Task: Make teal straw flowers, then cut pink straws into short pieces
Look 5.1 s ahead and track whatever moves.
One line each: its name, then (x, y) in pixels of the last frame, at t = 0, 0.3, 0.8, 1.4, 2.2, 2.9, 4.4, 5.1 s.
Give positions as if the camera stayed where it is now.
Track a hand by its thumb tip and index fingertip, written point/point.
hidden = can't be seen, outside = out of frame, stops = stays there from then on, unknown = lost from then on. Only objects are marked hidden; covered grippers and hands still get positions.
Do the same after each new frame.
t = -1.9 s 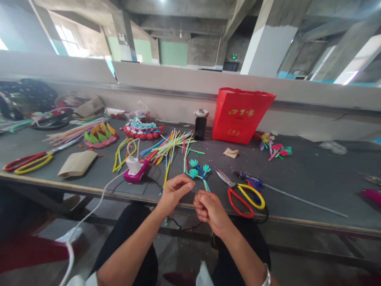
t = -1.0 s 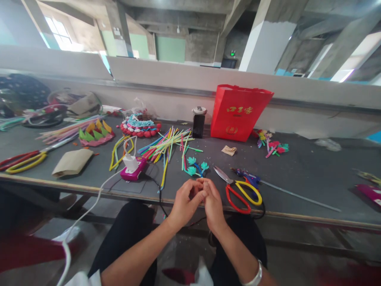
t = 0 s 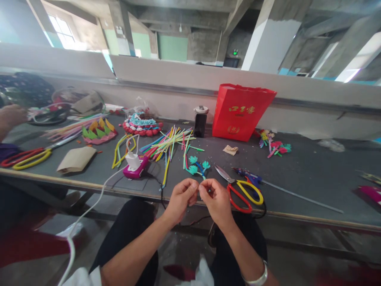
left hand: (198, 183)/(197, 190) (193, 181)/(194, 185) (200, 192)/(205, 192) (161, 155)/(162, 156) (166, 152)/(163, 157) (165, 158)/(164, 158) (165, 156)/(171, 156) (189, 161)/(195, 155)
right hand: (200, 186)/(200, 188) (194, 193)/(195, 197) (203, 185)/(204, 194) (196, 191)/(195, 194) (177, 164)/(176, 166) (166, 159)/(167, 160) (161, 166)/(164, 166) (203, 178)/(208, 182)

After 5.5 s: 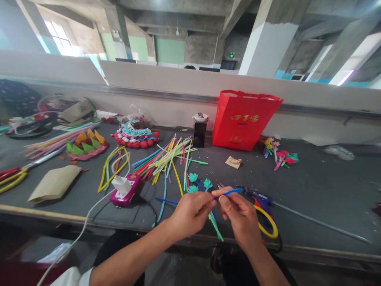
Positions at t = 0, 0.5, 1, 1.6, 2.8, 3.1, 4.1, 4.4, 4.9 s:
bunch of teal straw flowers: (205, 193) (206, 197) (212, 190) (198, 193) (206, 197) (208, 197) (208, 198) stops
long dark blue straw: (213, 198) (303, 241) (260, 230) (235, 209) (235, 208) (235, 208) (235, 210) (234, 211) (232, 214)
left hand: (216, 203)/(213, 214) (196, 184)/(203, 182) (208, 190)/(214, 189) (203, 188)/(203, 194) (208, 194)/(213, 198) (212, 196)/(214, 202) (210, 203)/(214, 196) (211, 201)/(212, 202) (211, 202)/(211, 208)
right hand: (222, 196)/(218, 193) (299, 184)/(299, 186) (257, 187)/(252, 186) (224, 200)/(221, 196) (224, 199)/(220, 197) (225, 199)/(220, 196) (224, 202)/(219, 203) (221, 203)/(216, 203) (219, 205)/(213, 202)

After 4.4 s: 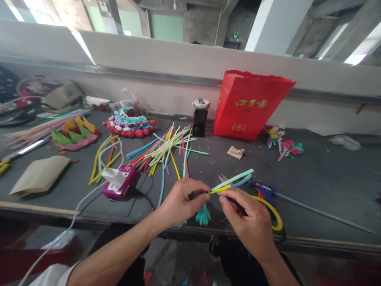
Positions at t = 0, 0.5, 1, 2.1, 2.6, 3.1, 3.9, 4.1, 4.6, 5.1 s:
long dark blue straw: (238, 207) (236, 210) (235, 210) (236, 209) (233, 211) (236, 238) (234, 238) (236, 239) (227, 207) (221, 210)
left hand: (212, 195)/(213, 196) (212, 196)/(212, 202) (211, 199)/(212, 203) (212, 195)/(211, 198) (214, 194)/(212, 197) (214, 196)/(211, 197) (213, 195)/(211, 197) (215, 196)/(212, 196) (213, 192)/(213, 198) (208, 191)/(206, 202)
right hand: (223, 198)/(218, 198) (222, 200)/(215, 196) (218, 199)/(213, 197) (219, 198)/(216, 201) (216, 198)/(210, 197) (217, 197)/(216, 199) (218, 199)/(217, 205) (216, 199)/(216, 206) (213, 197)/(212, 202) (210, 200)/(207, 204)

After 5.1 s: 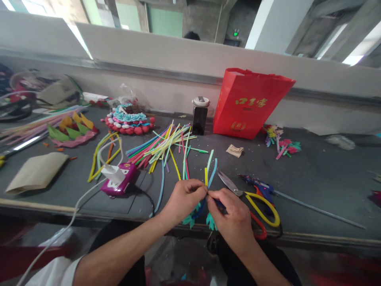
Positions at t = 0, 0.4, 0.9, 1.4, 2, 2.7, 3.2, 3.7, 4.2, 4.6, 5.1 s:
bunch of teal straw flowers: (207, 192) (208, 193) (213, 194) (211, 195) (213, 202) (210, 198) (208, 197) (210, 204) (210, 208) (211, 201) (207, 196)
long dark blue straw: (221, 207) (227, 203) (223, 231) (220, 230) (207, 246) (207, 243) (205, 242) (200, 247) (197, 250) (201, 252) (221, 247)
left hand: (208, 188)/(206, 198) (209, 188)/(208, 196) (217, 193)/(216, 196) (214, 194)/(213, 199) (215, 205)/(216, 210) (214, 198)/(211, 203) (213, 196)/(209, 201) (211, 206)/(209, 208) (210, 212)/(208, 214) (208, 205)/(209, 210) (209, 196)/(207, 203)
right hand: (210, 197)/(207, 200) (212, 192)/(212, 190) (217, 189)/(217, 190) (217, 189)/(215, 192) (216, 200)/(215, 203) (212, 197)/(211, 193) (209, 199)/(208, 194) (211, 204)/(213, 207) (213, 209)/(215, 214) (213, 203)/(215, 209) (206, 202)/(210, 201)

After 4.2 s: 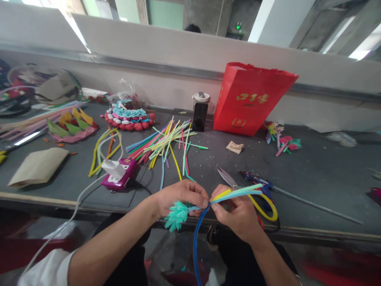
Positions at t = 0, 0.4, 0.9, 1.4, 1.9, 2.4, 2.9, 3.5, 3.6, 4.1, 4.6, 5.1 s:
bunch of teal straw flowers: (208, 202) (209, 195) (206, 191) (206, 193) (208, 198) (214, 184) (212, 187) (211, 185) (210, 185) (208, 186) (209, 188) (212, 207)
long dark blue straw: (195, 242) (199, 244) (219, 239) (231, 235) (231, 234) (230, 231) (229, 231) (231, 229) (233, 237) (238, 252) (240, 241) (244, 243)
left hand: (209, 206)/(206, 208) (207, 200)/(208, 205) (208, 191)/(206, 197) (207, 194)/(207, 198) (209, 200)/(208, 208) (205, 180)/(204, 168) (213, 190)/(213, 194) (210, 187)/(212, 191) (209, 187)/(212, 187) (206, 187)/(211, 190) (212, 189)/(209, 193) (212, 212)/(212, 214)
right hand: (212, 204)/(213, 208) (211, 197)/(213, 203) (205, 196)/(209, 195) (210, 195)/(212, 198) (211, 199)/(211, 202) (219, 184)/(221, 187) (215, 186)/(217, 191) (215, 188)/(215, 192) (214, 189)/(213, 191) (214, 192)/(209, 192) (211, 191)/(211, 199) (215, 200)/(214, 204)

